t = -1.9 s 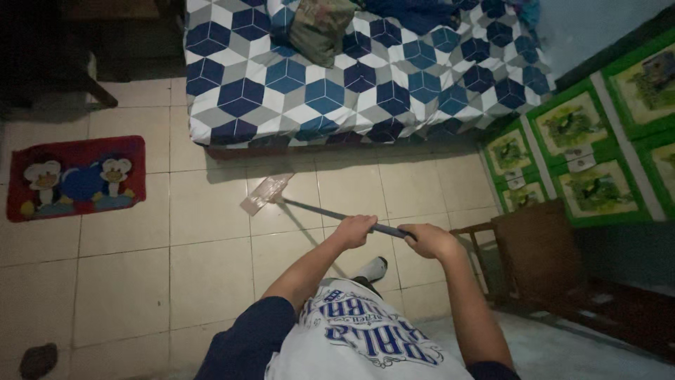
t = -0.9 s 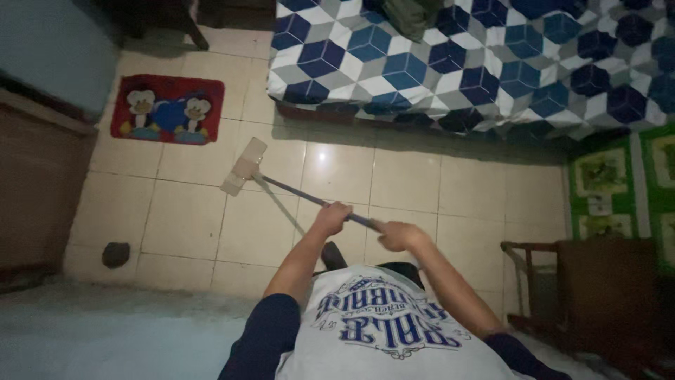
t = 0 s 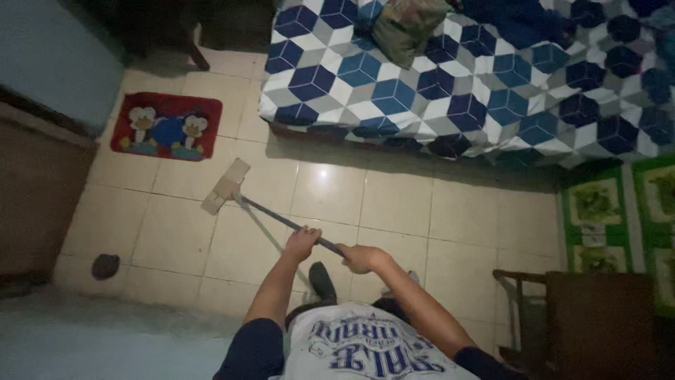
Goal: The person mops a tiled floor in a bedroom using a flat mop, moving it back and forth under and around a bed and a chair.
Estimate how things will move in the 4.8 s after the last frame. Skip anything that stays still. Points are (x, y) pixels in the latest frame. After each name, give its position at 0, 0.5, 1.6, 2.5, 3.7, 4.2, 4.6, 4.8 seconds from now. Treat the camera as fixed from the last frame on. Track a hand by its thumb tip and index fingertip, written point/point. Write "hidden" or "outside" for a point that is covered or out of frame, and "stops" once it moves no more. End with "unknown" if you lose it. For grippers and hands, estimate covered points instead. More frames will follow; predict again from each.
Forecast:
flat mop with dark handle: (268, 212) (327, 210) (360, 213) (352, 248) (345, 257) (379, 238) (463, 223) (460, 219)
left hand: (318, 239)/(322, 232) (376, 235)/(379, 233) (399, 231)/(405, 231) (397, 259)/(402, 256) (398, 265)/(399, 258) (419, 249)/(426, 245) (484, 252)/(492, 251) (481, 255)/(489, 253)
right hand: (345, 262)/(337, 247) (419, 258)/(410, 241) (448, 250)/(433, 232) (440, 275)/(429, 264) (438, 280)/(425, 267) (479, 270)/(465, 257) (547, 288)/(538, 273) (541, 293)/(533, 275)

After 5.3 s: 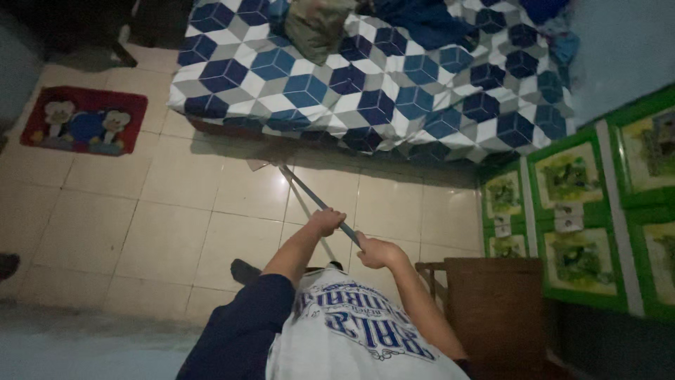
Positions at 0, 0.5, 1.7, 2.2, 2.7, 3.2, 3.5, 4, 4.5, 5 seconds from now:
flat mop with dark handle: (304, 187) (212, 233) (248, 181) (238, 178) (271, 191) (320, 202) (320, 196) (305, 192) (212, 225) (134, 255)
left hand: (334, 226)/(339, 224) (271, 239)/(274, 233) (288, 215)/(293, 212) (279, 221)/(286, 212) (315, 221)/(320, 216) (346, 244)/(354, 242) (341, 244)/(347, 243) (340, 233)/(340, 227) (275, 242)/(274, 236) (204, 255)/(202, 243)
right hand: (361, 255)/(359, 232) (302, 240)/(291, 228) (301, 231)/(306, 222) (291, 245)/(292, 222) (342, 235)/(339, 217) (375, 274)/(373, 257) (370, 273)/(367, 254) (361, 257)/(360, 240) (291, 245)/(283, 233) (226, 259)/(211, 247)

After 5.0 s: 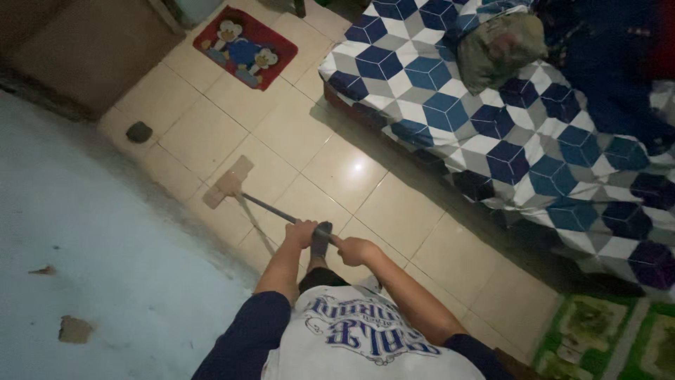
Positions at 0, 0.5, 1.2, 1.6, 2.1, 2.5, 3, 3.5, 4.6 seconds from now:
flat mop with dark handle: (267, 207) (328, 194) (290, 156) (287, 143) (383, 201) (420, 219) (444, 231) (496, 295) (466, 288)
left hand: (315, 235)/(317, 223) (377, 233)/(379, 224) (323, 201)/(325, 195) (321, 183)/(325, 180) (406, 251)/(412, 248) (424, 270)/(432, 273) (445, 274)/(450, 274) (500, 343)/(509, 345) (482, 332)/(489, 331)
right hand: (342, 256)/(332, 236) (415, 253)/(406, 235) (340, 227)/(337, 203) (340, 207)/(332, 186) (433, 276)/(434, 268) (439, 310)/(442, 293) (463, 318)/(466, 300) outside outside/(527, 370)

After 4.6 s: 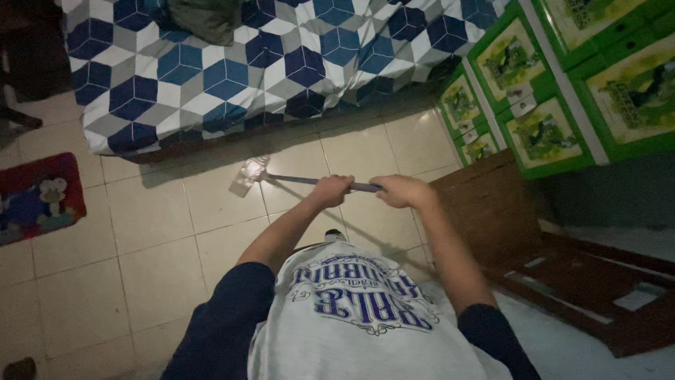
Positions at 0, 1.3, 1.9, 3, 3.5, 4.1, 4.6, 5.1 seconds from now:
flat mop with dark handle: (293, 179) (318, 168) (306, 175) (192, 269) (176, 292) (261, 179) (235, 196) (176, 302)
left hand: (344, 192)/(348, 186) (349, 191)/(356, 189) (345, 199)/(348, 196) (254, 255)/(256, 249) (236, 259)/(237, 251) (308, 191)/(312, 185) (288, 211)/(288, 204) (241, 257)/(237, 254)
right hand: (377, 195)/(371, 184) (375, 208)/(374, 200) (372, 210)/(365, 196) (272, 252)/(259, 245) (262, 252)/(244, 251) (337, 199)/(335, 190) (314, 228)/(299, 210) (258, 251)/(239, 250)

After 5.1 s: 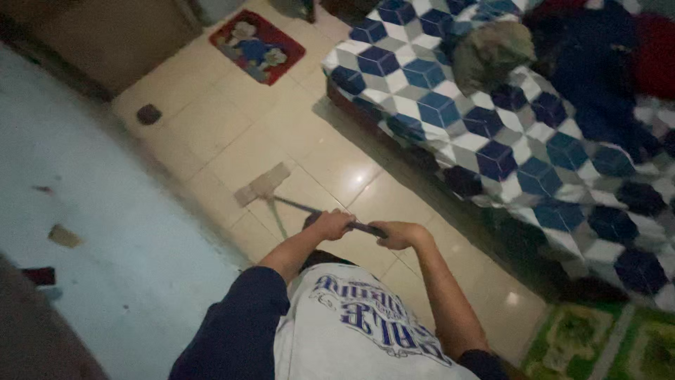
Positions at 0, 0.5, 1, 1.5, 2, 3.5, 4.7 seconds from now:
flat mop with dark handle: (297, 206) (312, 206) (411, 187) (294, 167) (238, 156) (350, 140) (412, 195)
left hand: (351, 229)/(352, 224) (360, 232)/(367, 230) (416, 228)/(424, 231) (343, 203)/(347, 199) (289, 185)/(291, 181) (335, 171)/(359, 141) (427, 257)/(431, 252)
right hand: (380, 244)/(367, 228) (396, 248)/(389, 232) (431, 257)/(438, 249) (370, 213)/(368, 199) (311, 191)/(310, 182) (381, 203)/(382, 194) (457, 278)/(453, 271)

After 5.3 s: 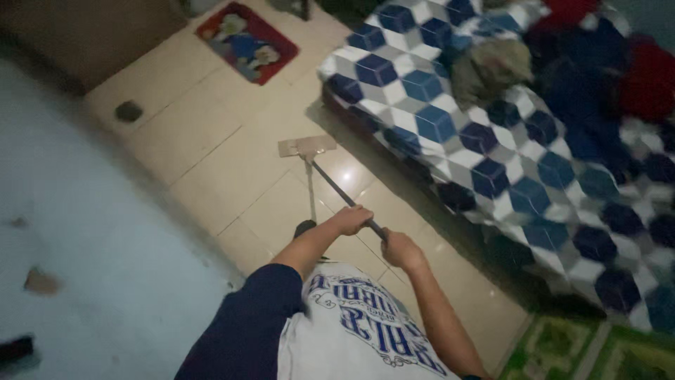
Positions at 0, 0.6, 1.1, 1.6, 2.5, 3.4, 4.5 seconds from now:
flat mop with dark handle: (334, 186) (215, 203) (303, 186) (350, 171) (222, 164) (380, 187) (330, 184)
left hand: (369, 225)/(369, 221) (269, 222)/(270, 217) (352, 223)/(353, 217) (370, 225)/(372, 220) (275, 190)/(279, 183) (381, 238)/(388, 237) (355, 230)/(360, 224)
right hand: (384, 240)/(383, 235) (291, 230)/(289, 219) (375, 235)/(374, 226) (384, 246)/(385, 230) (294, 193)/(292, 186) (394, 267)/(400, 255) (376, 251)/(372, 236)

